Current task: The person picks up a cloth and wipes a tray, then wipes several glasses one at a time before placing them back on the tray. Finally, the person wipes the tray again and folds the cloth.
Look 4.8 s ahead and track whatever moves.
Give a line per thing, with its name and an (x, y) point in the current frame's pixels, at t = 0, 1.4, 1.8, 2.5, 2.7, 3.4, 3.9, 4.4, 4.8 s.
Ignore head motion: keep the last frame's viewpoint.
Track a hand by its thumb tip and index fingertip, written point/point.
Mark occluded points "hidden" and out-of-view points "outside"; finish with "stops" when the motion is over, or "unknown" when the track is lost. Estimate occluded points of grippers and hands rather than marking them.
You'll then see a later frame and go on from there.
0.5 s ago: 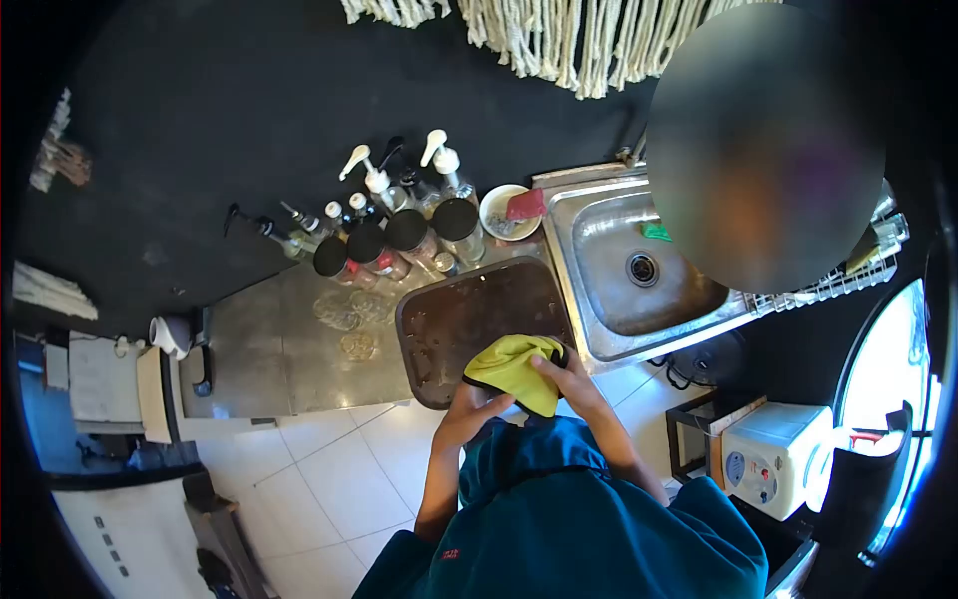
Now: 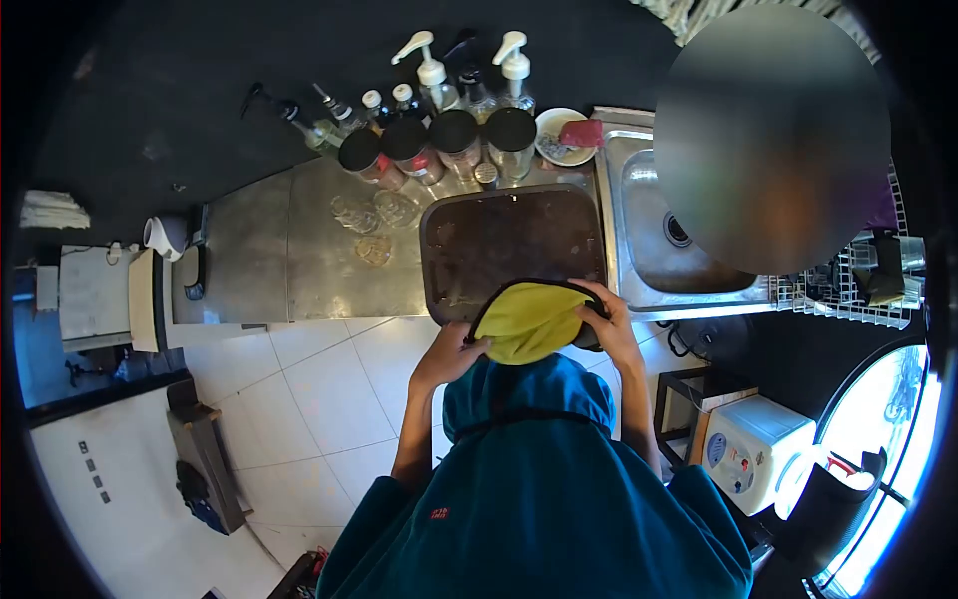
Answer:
yellow and grey cloth: (531, 319) (427, 314) (428, 320) (483, 299) (518, 271) (535, 283) (575, 213) (433, 333) (336, 380)
left hand: (489, 332)/(492, 321) (432, 315)/(429, 309) (428, 315)/(428, 309) (458, 273)/(477, 269) (484, 268)/(484, 255) (518, 282)/(519, 275) (529, 291)/(522, 277) (415, 354)/(422, 345) (327, 425)/(321, 408)
right hand: (576, 307)/(571, 286) (563, 324)/(566, 329) (564, 320)/(563, 323) (515, 295)/(517, 282) (529, 282)/(522, 267) (571, 201)/(566, 176) (589, 196)/(571, 197) (428, 328)/(431, 313) (350, 349)/(347, 340)

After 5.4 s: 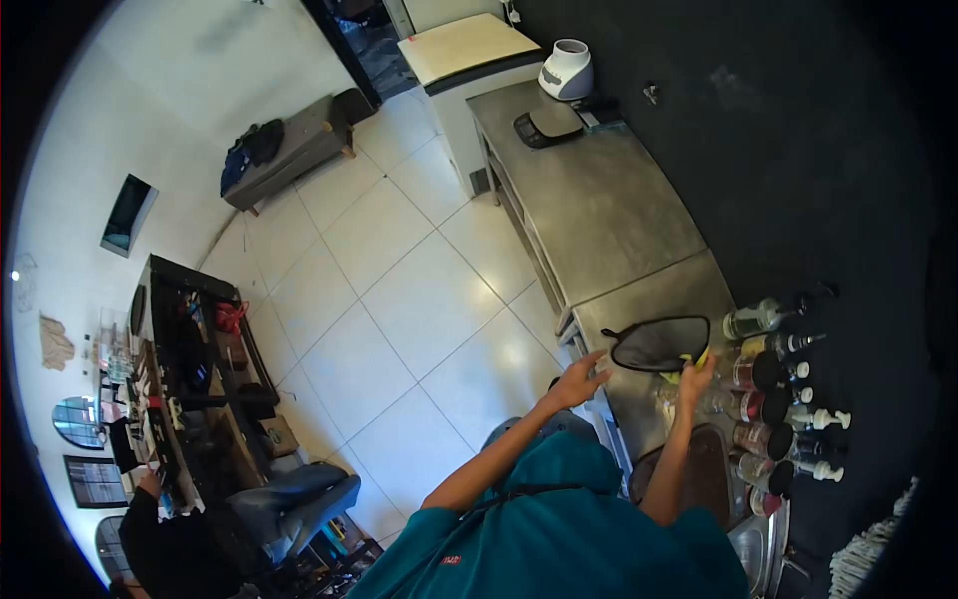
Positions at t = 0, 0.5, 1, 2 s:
yellow and grey cloth: (660, 344) (611, 324) (624, 580) hidden
left hand: (606, 370)/(599, 350) (598, 329)/(601, 289) (639, 546)/(633, 536) unknown
right hand: (690, 359)/(699, 347) (627, 324)/(629, 330) (597, 598)/outside unknown

